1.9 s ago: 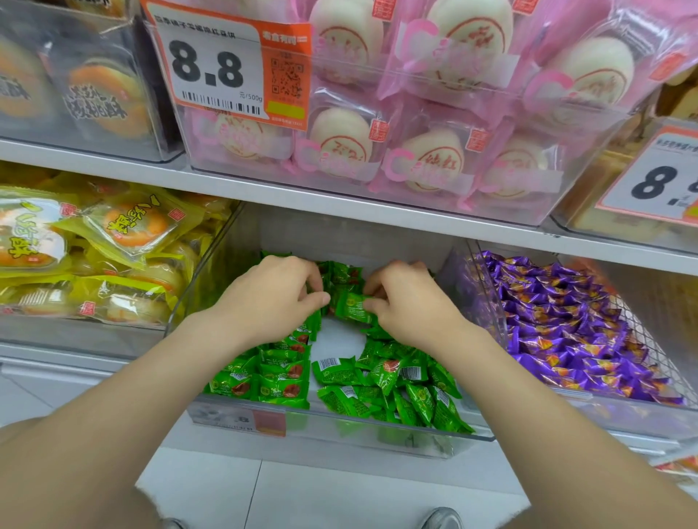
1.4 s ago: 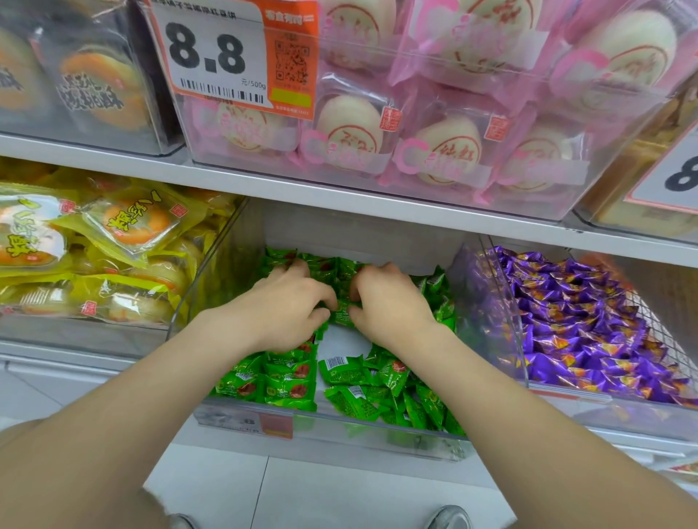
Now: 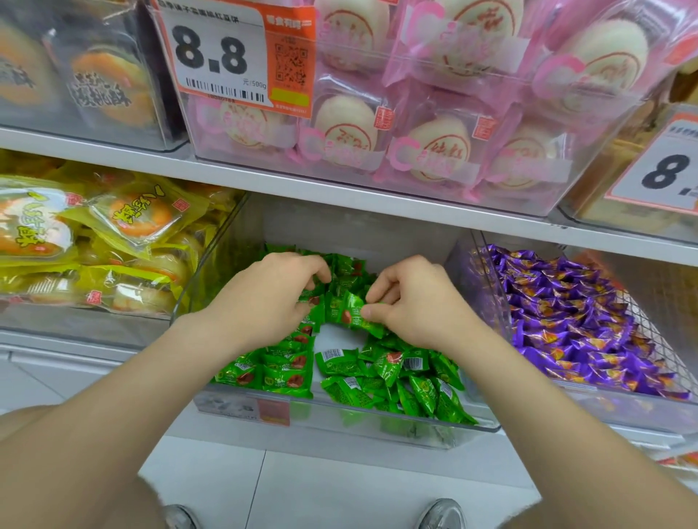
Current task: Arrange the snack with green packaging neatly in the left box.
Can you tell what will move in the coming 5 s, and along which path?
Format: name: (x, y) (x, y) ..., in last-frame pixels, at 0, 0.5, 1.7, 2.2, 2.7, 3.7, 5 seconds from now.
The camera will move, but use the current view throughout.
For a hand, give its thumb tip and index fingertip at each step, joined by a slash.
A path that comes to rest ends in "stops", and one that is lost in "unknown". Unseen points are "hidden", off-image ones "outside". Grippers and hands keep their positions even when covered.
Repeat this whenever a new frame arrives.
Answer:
green snack packet: (353, 313) (339, 312) hidden hidden hidden hidden hidden
green snack packet: (389, 365) (389, 365) (389, 365) (389, 365) (359, 369) (337, 320) (336, 331)
green snack packet: (348, 392) (348, 392) (348, 392) (348, 392) (348, 392) (348, 392) (332, 385)
left hand: (312, 303)/(332, 274) (320, 320)/(325, 300) (325, 316)/(328, 309) (318, 320)/(333, 325) (324, 327)/(338, 327) (338, 324)/(333, 315) (322, 326)/(332, 332)
right hand: (362, 314)/(374, 307) (344, 316)/(348, 299) (339, 329)/(340, 315) (336, 324)/(347, 309) (361, 389)/(342, 361) (335, 330)/(345, 314) (336, 395)/(347, 377)

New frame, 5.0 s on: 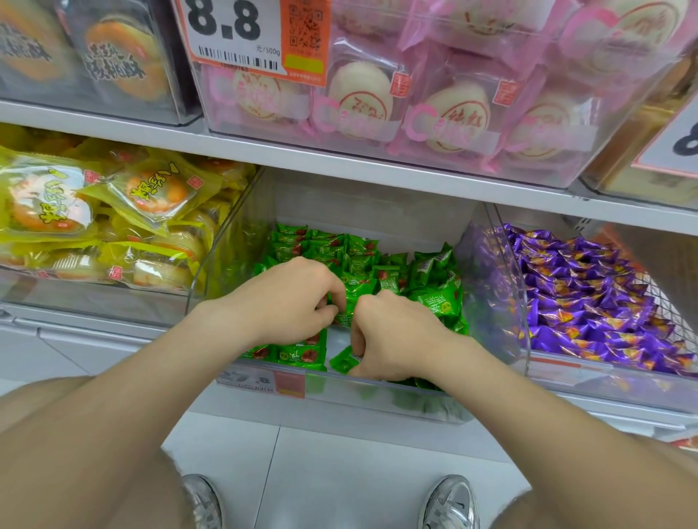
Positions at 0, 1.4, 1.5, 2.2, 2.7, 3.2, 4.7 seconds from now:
green snack packet: (346, 360) (351, 321) (350, 326) (350, 333) (350, 333) (350, 333) hidden
green snack packet: hidden hidden hidden hidden (359, 297) (354, 309) (351, 340)
left hand: (335, 304)/(345, 310) (349, 322)/(345, 305) (351, 319)/(344, 305) (344, 308)/(351, 304) (352, 293)/(352, 280) (341, 302)/(343, 290) (366, 315)/(374, 317)
right hand: (349, 370)/(360, 353) (346, 341)/(369, 311) (351, 331)/(376, 306) (421, 330)/(422, 322) (368, 297)/(370, 289) (357, 319)/(369, 317) (401, 342)/(413, 336)

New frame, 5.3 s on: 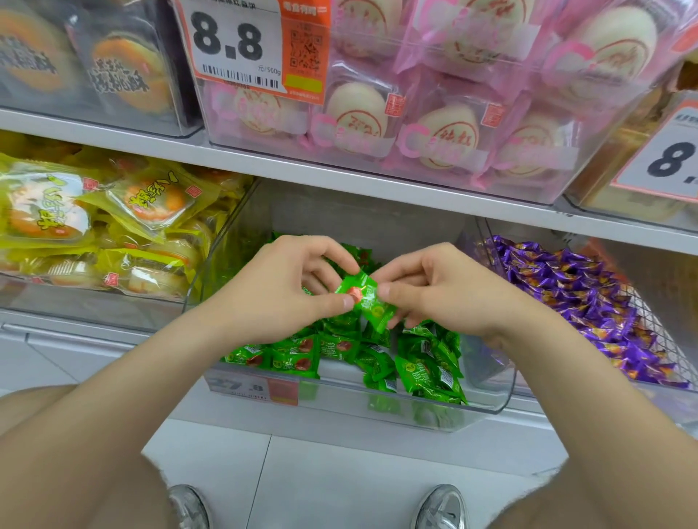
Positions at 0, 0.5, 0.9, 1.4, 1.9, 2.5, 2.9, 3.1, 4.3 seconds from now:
green snack packet: (366, 300) (337, 316) (332, 357) (338, 366) (338, 366) (338, 366) hidden hidden hidden
green snack packet: hidden hidden hidden (380, 371) (383, 331) (343, 335) (340, 360) (340, 360) (339, 366)
left hand: (358, 301)/(358, 269) (312, 333)/(325, 320) (333, 346)/(329, 335) (332, 333)/(330, 338) (341, 321)/(342, 327) (344, 334)/(337, 327) (320, 335)/(329, 331) (324, 358)/(316, 343) (341, 370)/(325, 337)
right hand: (377, 289)/(372, 287) (349, 355)/(347, 349) (339, 354)/(350, 347) (372, 392)/(364, 360) (382, 348)/(392, 333) (352, 338)/(349, 323) (345, 374)/(353, 348) (346, 382)/(359, 348) (384, 382)/(362, 358)

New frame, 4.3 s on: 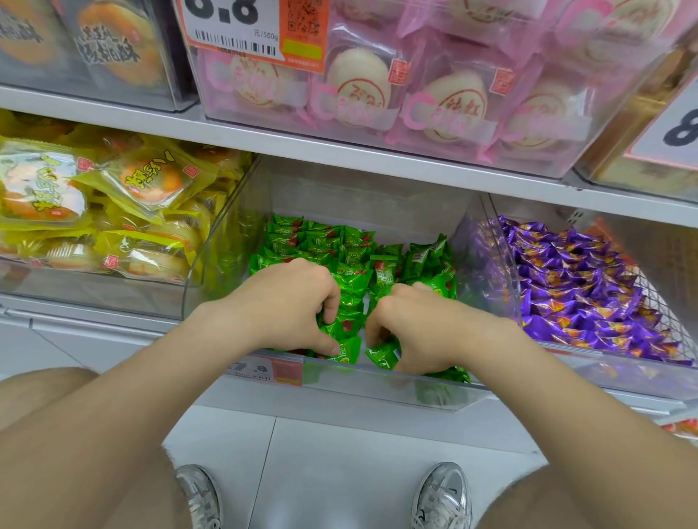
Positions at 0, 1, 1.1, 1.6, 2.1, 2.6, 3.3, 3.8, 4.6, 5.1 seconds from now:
green snack packet: (384, 353) (361, 351) (354, 352) (340, 349) stops
bunch of green snack packets: (384, 273) (384, 273) (384, 273) (384, 273) (384, 273) (384, 273) (380, 266) (382, 272) (331, 221) (269, 259)
left hand: (345, 351)/(328, 318) (343, 354)/(340, 324) (339, 350)/(337, 323) (322, 325)/(319, 331) (346, 327)/(338, 331) (345, 341)/(329, 327) (368, 298)/(371, 261) (359, 293)/(364, 256) (270, 232)/(282, 193) (345, 269)/(359, 257)
right hand: (387, 362)/(365, 340) (377, 355)/(358, 342) (371, 362)/(363, 343) (363, 367)/(360, 343) (354, 368)/(364, 345) (368, 365)/(357, 361) (378, 278)/(389, 249) (403, 278)/(402, 251) (316, 219)/(331, 221) (438, 244)/(428, 244)

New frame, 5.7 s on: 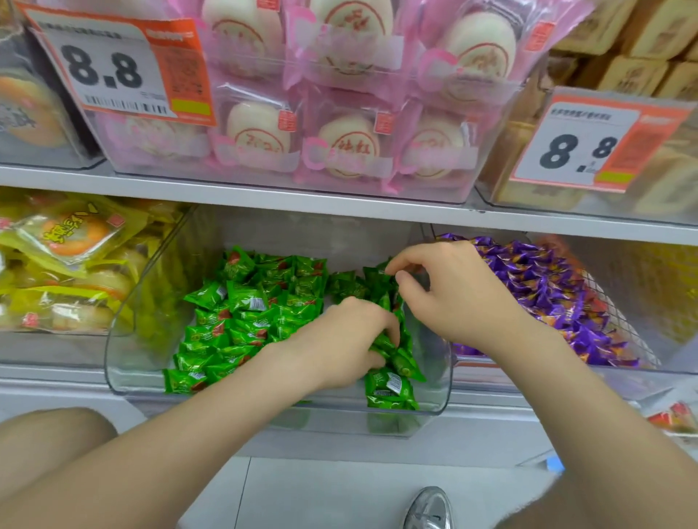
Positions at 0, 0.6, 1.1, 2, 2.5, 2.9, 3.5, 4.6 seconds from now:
green snack packet: hidden hidden hidden (350, 287) (358, 283) (363, 280) (347, 298) (340, 270)
left hand: (382, 361)/(399, 340) (322, 293)/(325, 261) (343, 303)/(357, 277) (253, 291)/(258, 263) (338, 305)/(351, 284) (348, 286)/(353, 271) (342, 311)/(344, 292) (314, 304)/(310, 285)
right hand: (402, 273)/(386, 273) (399, 272)/(383, 274) (403, 266)/(385, 267) (397, 274)/(384, 274) (403, 261)/(391, 260) (403, 266)/(388, 265) (350, 303)/(352, 292) (364, 275)/(351, 260)

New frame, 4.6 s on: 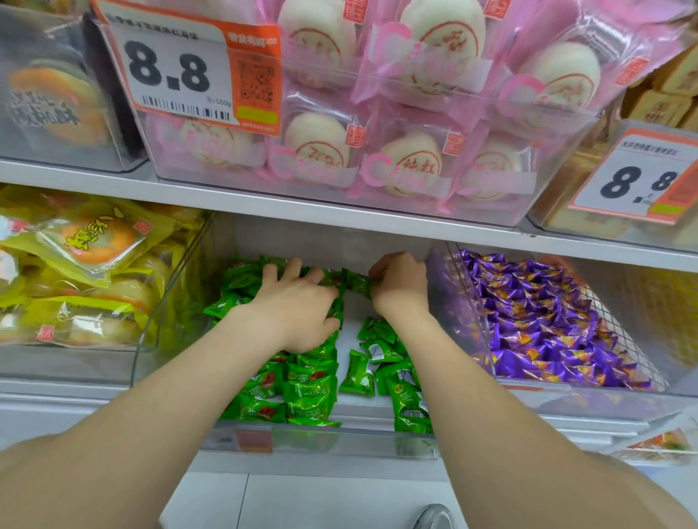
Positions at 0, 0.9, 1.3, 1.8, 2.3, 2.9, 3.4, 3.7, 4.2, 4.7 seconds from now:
green snack packet: (376, 329) (376, 329) (375, 321) (360, 295) (360, 287) (359, 289) (355, 287) hidden hidden hidden
green snack packet: hidden hidden hidden hidden hidden (391, 331) (377, 320) (356, 304) (360, 290) (358, 296)
left hand: (336, 318)/(328, 298) (328, 310)/(326, 290) (336, 317)/(333, 321) (356, 296)/(337, 280) (323, 305)/(331, 294) (330, 310)/(333, 294) (335, 314)/(346, 300) (352, 304)/(345, 287) (324, 306)/(336, 303) (325, 317)/(326, 324)
right hand: (382, 288)/(369, 273) (401, 287)/(394, 262) (380, 320)/(378, 298) (360, 291)/(364, 287) (378, 294)/(378, 274) (385, 295)/(382, 270) (387, 313)/(367, 299) (368, 298)/(362, 275) (382, 301)/(376, 280) (370, 306)/(381, 283)

